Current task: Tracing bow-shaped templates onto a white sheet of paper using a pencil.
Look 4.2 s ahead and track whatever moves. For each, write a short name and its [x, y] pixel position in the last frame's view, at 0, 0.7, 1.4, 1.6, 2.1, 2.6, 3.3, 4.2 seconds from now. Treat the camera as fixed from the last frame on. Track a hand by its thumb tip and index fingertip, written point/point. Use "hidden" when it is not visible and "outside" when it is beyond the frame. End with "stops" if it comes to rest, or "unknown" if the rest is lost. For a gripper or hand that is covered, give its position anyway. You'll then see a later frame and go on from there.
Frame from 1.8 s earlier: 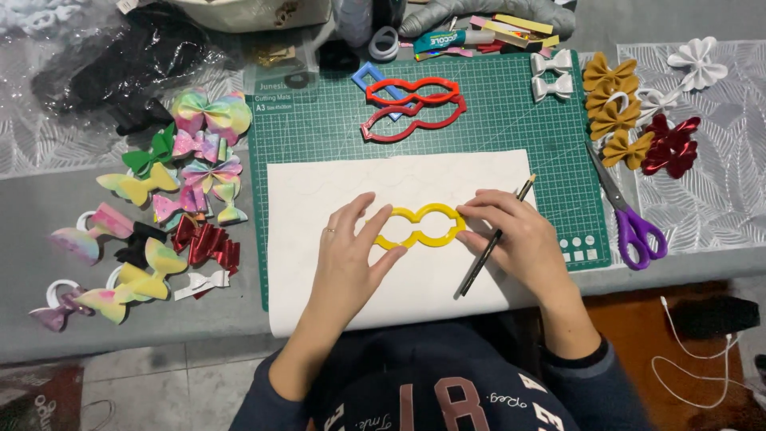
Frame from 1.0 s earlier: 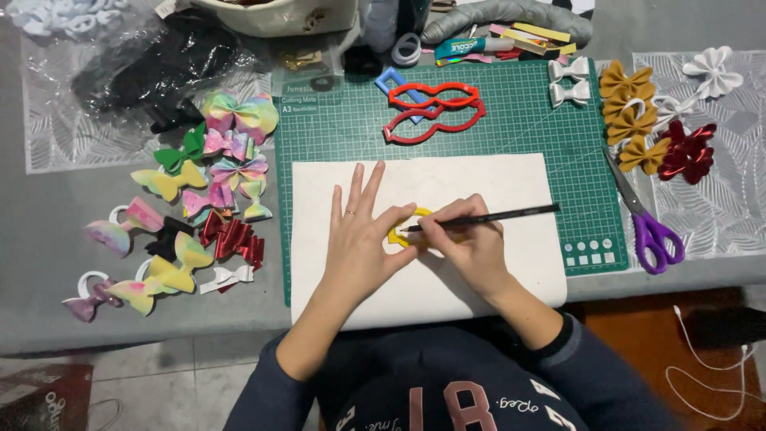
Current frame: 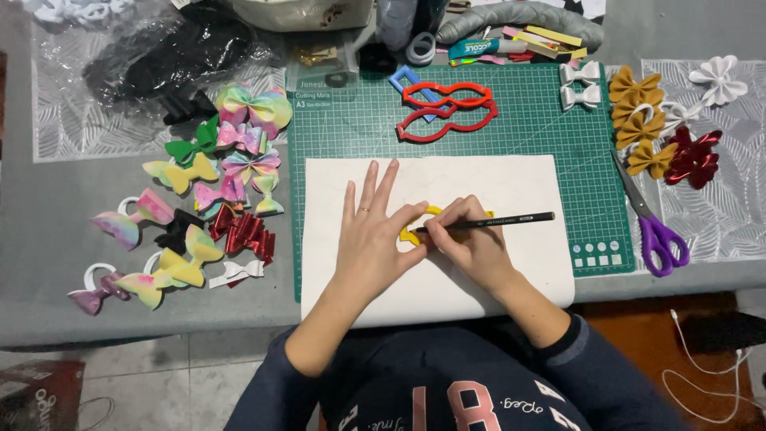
black pencil: [485, 223] [490, 175] [500, 199] [488, 206] [491, 219] [519, 228] [542, 226] [532, 224]
right hand: [431, 227]/[446, 223] [451, 208]/[467, 201] [449, 210]/[465, 205] [437, 215]/[450, 210] [438, 218]/[451, 211] [465, 224]/[481, 218] [489, 212]/[506, 210] [478, 222]/[496, 219]

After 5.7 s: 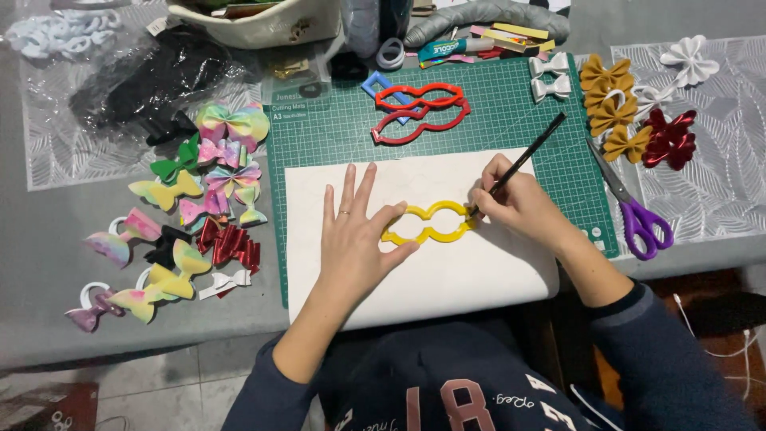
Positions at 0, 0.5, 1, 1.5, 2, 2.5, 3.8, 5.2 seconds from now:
yellow bow template: [427, 223] [424, 232] [306, 93] [308, 86] stops
large dark red bow template: [421, 123] [421, 123] [421, 123] [421, 123] [421, 123] [421, 123] [407, 124] [372, 226]
black pencil: [516, 165] [559, 221] [567, 222] [570, 242] [561, 252] [539, 254] [484, 122] [458, 230]
white sheet of paper: [418, 239] [418, 239] [418, 239] [418, 239] [418, 239] [411, 246] [444, 239] [449, 234]
left hand: [415, 249]/[403, 211] [411, 260]/[400, 220] [299, 117]/[272, 81] [372, 306]/[363, 265] [367, 323]/[359, 283] [367, 325]/[359, 284] [401, 310]/[392, 264] [350, 248]/[332, 213]
right hand: [473, 197]/[488, 192] [510, 217]/[519, 211] [520, 215]/[529, 209] [537, 214]/[537, 203] [556, 217]/[580, 186] [503, 243]/[522, 214] [457, 130]/[462, 107] [426, 227]/[442, 208]

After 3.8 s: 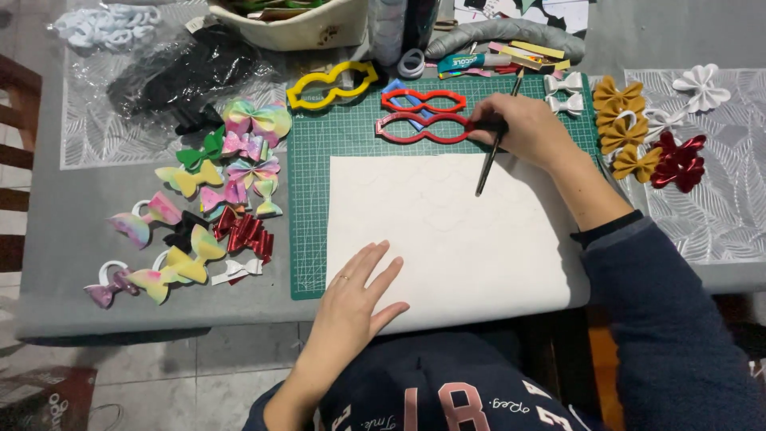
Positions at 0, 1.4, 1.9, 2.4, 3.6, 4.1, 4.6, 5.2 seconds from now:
large dark red bow template: [425, 128] [384, 222] stops
black pencil: [499, 132] [467, 234] stops
left hand: [405, 308]/[400, 261] [360, 243]/[346, 208] [361, 241]/[346, 209] [359, 241]/[346, 208] [360, 238]/[346, 205] [361, 240]/[346, 207] [361, 239]/[347, 206] [364, 242]/[360, 213]
right hand: [472, 138]/[479, 116] [435, 229]/[452, 211] [438, 229]/[456, 207] [437, 229]/[455, 208] [437, 225]/[454, 207] [438, 225]/[456, 206] [437, 225]/[455, 207] [439, 234]/[445, 207]

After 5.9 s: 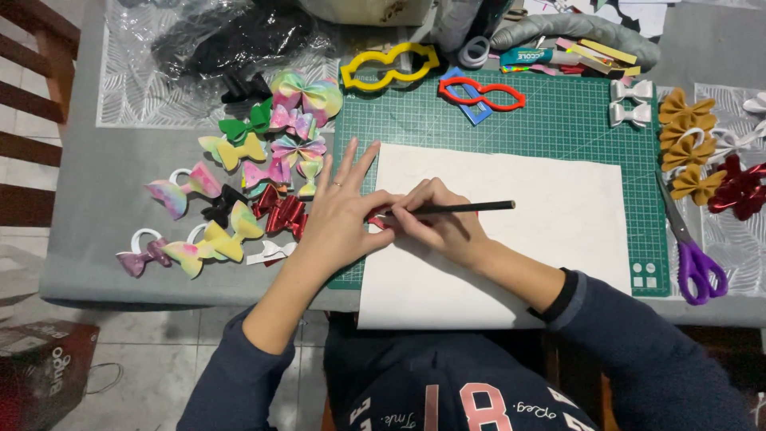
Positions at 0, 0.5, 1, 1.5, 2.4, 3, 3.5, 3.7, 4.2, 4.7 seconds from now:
black pencil: [448, 210] [441, 217] [448, 196] [475, 163] [446, 210] [475, 243] [502, 209] [516, 209] [539, 223] [507, 206]
right hand: [400, 215]/[413, 209] [394, 221]/[410, 210] [404, 212]/[417, 206] [436, 197]/[450, 191] [398, 219]/[410, 211] [427, 222]/[441, 224] [446, 211]/[463, 210] [460, 207]/[475, 203] [482, 214]/[503, 213] [455, 210]/[472, 206]

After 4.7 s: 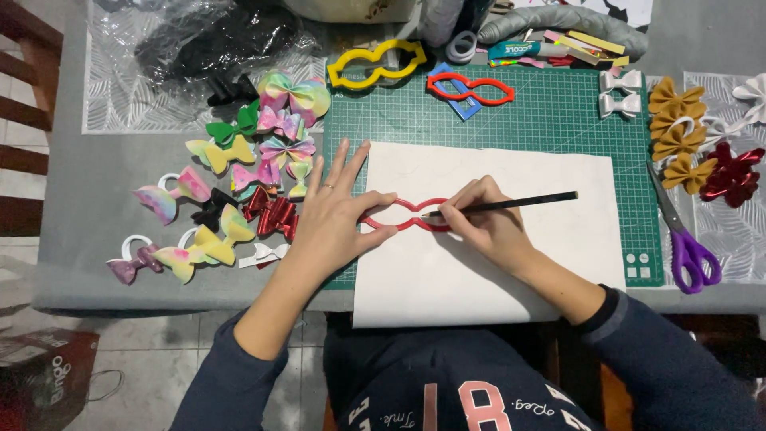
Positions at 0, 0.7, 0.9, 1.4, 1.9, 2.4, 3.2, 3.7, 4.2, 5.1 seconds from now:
large dark red bow template: [415, 214] [416, 215] [417, 215] [419, 224] [459, 252] [546, 261] [531, 219] [548, 215] [557, 217] [557, 218]
black pencil: [499, 205] [516, 179] [526, 169] [500, 231] [544, 258] [632, 295] [610, 255] [629, 250] [637, 245] [640, 243]
white sheet of paper: [488, 235] [488, 235] [488, 235] [488, 235] [488, 235] [485, 242] [467, 225] [477, 213] stops
left hand: [391, 234]/[390, 203] [393, 234]/[390, 205] [394, 234]/[391, 204] [395, 242]/[394, 210] [398, 272]/[385, 178] [417, 246]/[402, 172] [404, 139]/[391, 131] [533, 251]/[521, 178] [529, 233]/[525, 198] [530, 237]/[522, 203]
right hand: [447, 210]/[464, 205] [470, 205]/[485, 199] [479, 199]/[495, 193] [473, 233]/[467, 209] [510, 268]/[514, 247] [595, 280]/[607, 258] [579, 240]/[593, 222] [596, 237]/[609, 217] [605, 230]/[617, 211] [605, 229]/[615, 208]

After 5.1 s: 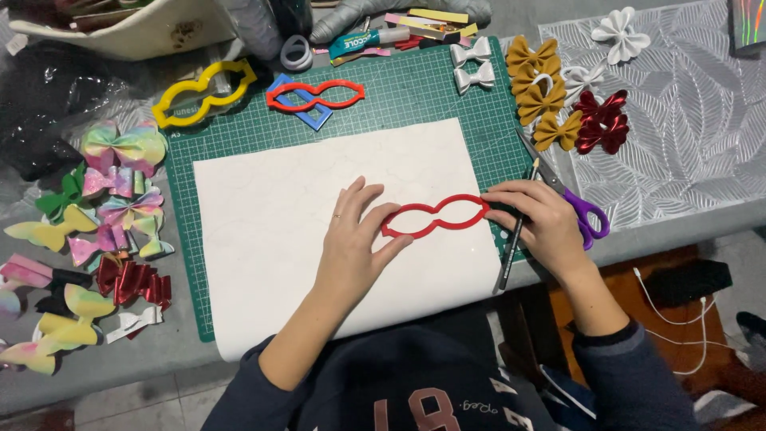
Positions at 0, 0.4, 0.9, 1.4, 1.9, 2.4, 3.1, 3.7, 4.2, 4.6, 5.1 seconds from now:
black pencil: [519, 224] [520, 224] [519, 224] [519, 224] [523, 224] [481, 193] [469, 222] [476, 189] [498, 164] [497, 190] [470, 212]
left hand: [412, 242]/[395, 209] [412, 244]/[396, 211] [411, 242]/[395, 212] [412, 243]/[397, 211] [415, 244]/[409, 213] [414, 243]/[407, 218] stops
right hand: [487, 216]/[490, 193] [487, 215]/[489, 193] [487, 216]/[488, 194] [487, 217]/[489, 194] [489, 220]/[491, 197] [432, 218]/[444, 204] [411, 226]/[426, 217] [430, 217]/[446, 210] [452, 201]/[467, 191] [441, 208]/[458, 199] [415, 224]/[430, 216]

